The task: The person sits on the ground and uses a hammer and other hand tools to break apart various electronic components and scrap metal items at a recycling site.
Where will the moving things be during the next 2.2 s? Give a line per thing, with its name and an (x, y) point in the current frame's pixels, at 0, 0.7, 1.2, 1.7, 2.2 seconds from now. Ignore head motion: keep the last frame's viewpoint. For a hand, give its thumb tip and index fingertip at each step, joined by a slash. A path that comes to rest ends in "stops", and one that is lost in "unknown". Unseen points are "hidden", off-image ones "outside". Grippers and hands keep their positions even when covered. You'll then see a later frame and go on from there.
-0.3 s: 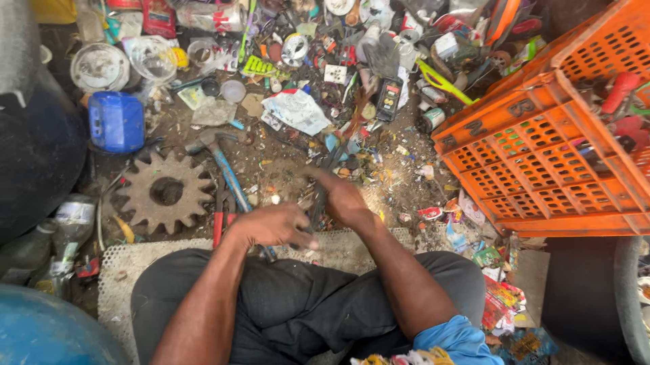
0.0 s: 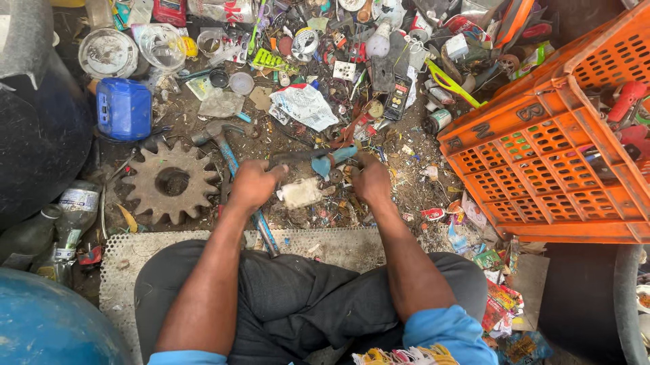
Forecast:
dark curved metal blade tool: (295, 157) (283, 153) (299, 166) (322, 167) (298, 150)
teal plastic scrap piece: (331, 160) (370, 151) (357, 139) (393, 209) (393, 209)
left hand: (294, 174)/(281, 186) (268, 157)/(263, 166) (289, 165)/(279, 167) (314, 184)/(308, 183) (294, 163)/(297, 166)
right hand: (352, 172)/(355, 150) (382, 148)/(387, 136) (370, 148)/(374, 147) (363, 169)/(371, 142) (353, 162)/(346, 156)

